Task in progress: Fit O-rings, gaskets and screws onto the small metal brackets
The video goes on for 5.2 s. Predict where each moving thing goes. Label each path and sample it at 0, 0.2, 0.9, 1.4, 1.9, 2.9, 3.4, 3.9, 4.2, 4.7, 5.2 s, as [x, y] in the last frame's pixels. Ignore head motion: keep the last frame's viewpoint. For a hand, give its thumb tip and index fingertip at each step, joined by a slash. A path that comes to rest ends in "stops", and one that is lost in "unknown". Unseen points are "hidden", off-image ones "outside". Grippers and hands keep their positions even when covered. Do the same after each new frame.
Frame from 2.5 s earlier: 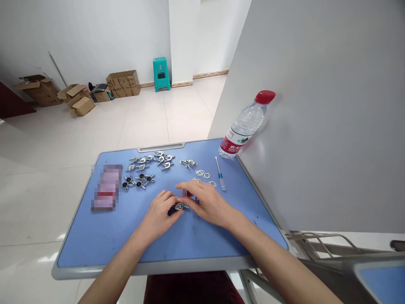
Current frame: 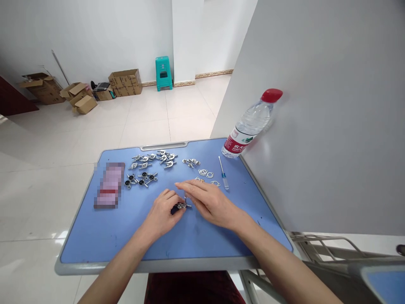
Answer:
left hand: [182, 206]/[184, 208] [182, 206]/[185, 207] [183, 206]/[186, 206] [182, 205]/[184, 207] [183, 202]/[185, 200] stops
right hand: [188, 195]/[175, 187] [186, 192]/[182, 191] [185, 197]/[173, 192] [187, 190]/[180, 185] [194, 187]/[181, 180] [193, 189]/[181, 185] [192, 187]/[186, 188] [193, 188]/[185, 188] [192, 189]/[186, 192] [191, 188]/[188, 190] [191, 188]/[185, 186]

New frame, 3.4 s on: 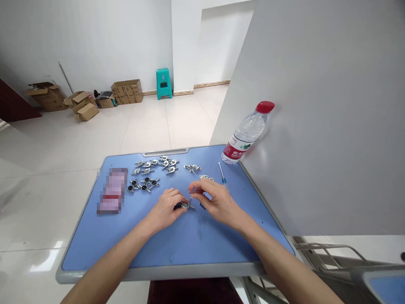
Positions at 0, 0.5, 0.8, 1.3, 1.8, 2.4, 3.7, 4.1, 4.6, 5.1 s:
right hand: [195, 192]/[189, 192] [196, 193]/[188, 192] [195, 193]/[189, 197] [194, 192]/[191, 195] [193, 193]/[188, 191] [193, 194]/[191, 197] [188, 199]/[189, 199] [189, 199]/[188, 200] [185, 202]/[190, 202] [187, 203]/[175, 203]

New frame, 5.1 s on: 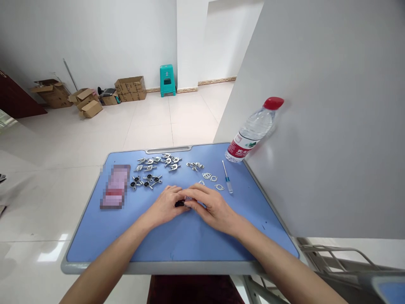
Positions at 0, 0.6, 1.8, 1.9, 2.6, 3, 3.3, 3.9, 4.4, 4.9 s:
right hand: [189, 200]/[177, 199] [188, 199]/[188, 202] [191, 197]/[186, 197] [190, 197]/[189, 198] [191, 197]/[180, 191] [193, 196]/[180, 194] [191, 196]/[185, 198] stops

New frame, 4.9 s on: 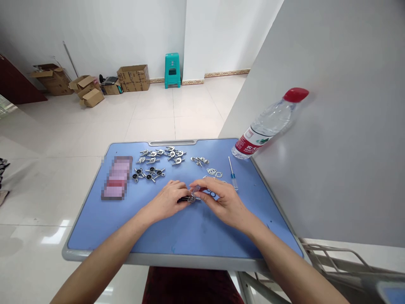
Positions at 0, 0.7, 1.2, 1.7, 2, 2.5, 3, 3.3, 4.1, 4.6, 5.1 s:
metal bracket with silver cap: [189, 198] [188, 199] [188, 200] [187, 199] [186, 199] [187, 199] [187, 199] [189, 199] [189, 199] [165, 168] [161, 161]
left hand: [191, 201]/[193, 201] [191, 201]/[189, 203] [193, 200]/[192, 203] [192, 200]/[192, 202] [192, 200]/[191, 202] [193, 200]/[192, 202] [193, 200]/[192, 201] [189, 202]/[194, 199] [190, 201]/[193, 200] [168, 170]/[171, 168] [161, 162]/[162, 162]
right hand: [197, 191]/[190, 189] [197, 197]/[186, 199] [194, 195]/[194, 197] [194, 195]/[192, 198] [193, 196]/[188, 199] [193, 195]/[192, 199] [193, 194]/[192, 197] [201, 183]/[201, 186] [196, 189]/[197, 193] [207, 175]/[207, 177] [208, 177]/[207, 180]

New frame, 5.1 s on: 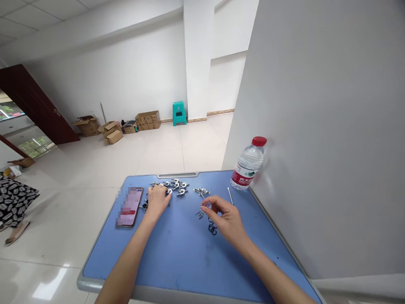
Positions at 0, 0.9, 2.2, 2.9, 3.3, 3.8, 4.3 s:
metal bracket with black cup: hidden [164, 204] [188, 221] stops
small silver metal fitting: hidden hidden hidden [205, 193] [203, 193] [191, 224] [191, 227]
left hand: [169, 193]/[170, 193] [165, 206]/[171, 200] [185, 224]/[187, 225] [186, 228]/[186, 227] stops
right hand: [204, 206]/[204, 208] [201, 204]/[202, 204] [209, 200]/[207, 203] [208, 194]/[210, 196] [204, 195]/[204, 196] [198, 225]/[197, 229] [197, 227]/[197, 232]

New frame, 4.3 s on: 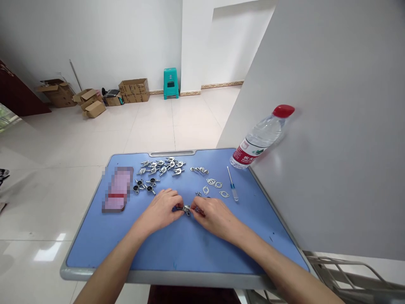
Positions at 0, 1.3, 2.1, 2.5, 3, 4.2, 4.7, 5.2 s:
black rubber O-ring: hidden [210, 199] [197, 209] [193, 209] [188, 207] stops
left hand: [182, 209]/[180, 212] [185, 208]/[184, 207] [183, 203]/[184, 207] [182, 209]/[184, 207] [182, 209]/[184, 210] [183, 211]/[187, 210] stops
right hand: [194, 209]/[195, 214] [213, 197]/[211, 200] [203, 206]/[200, 209] [200, 208]/[195, 211] [195, 207]/[190, 209] [193, 207]/[189, 209] [205, 203]/[198, 207] [199, 212]/[196, 217]

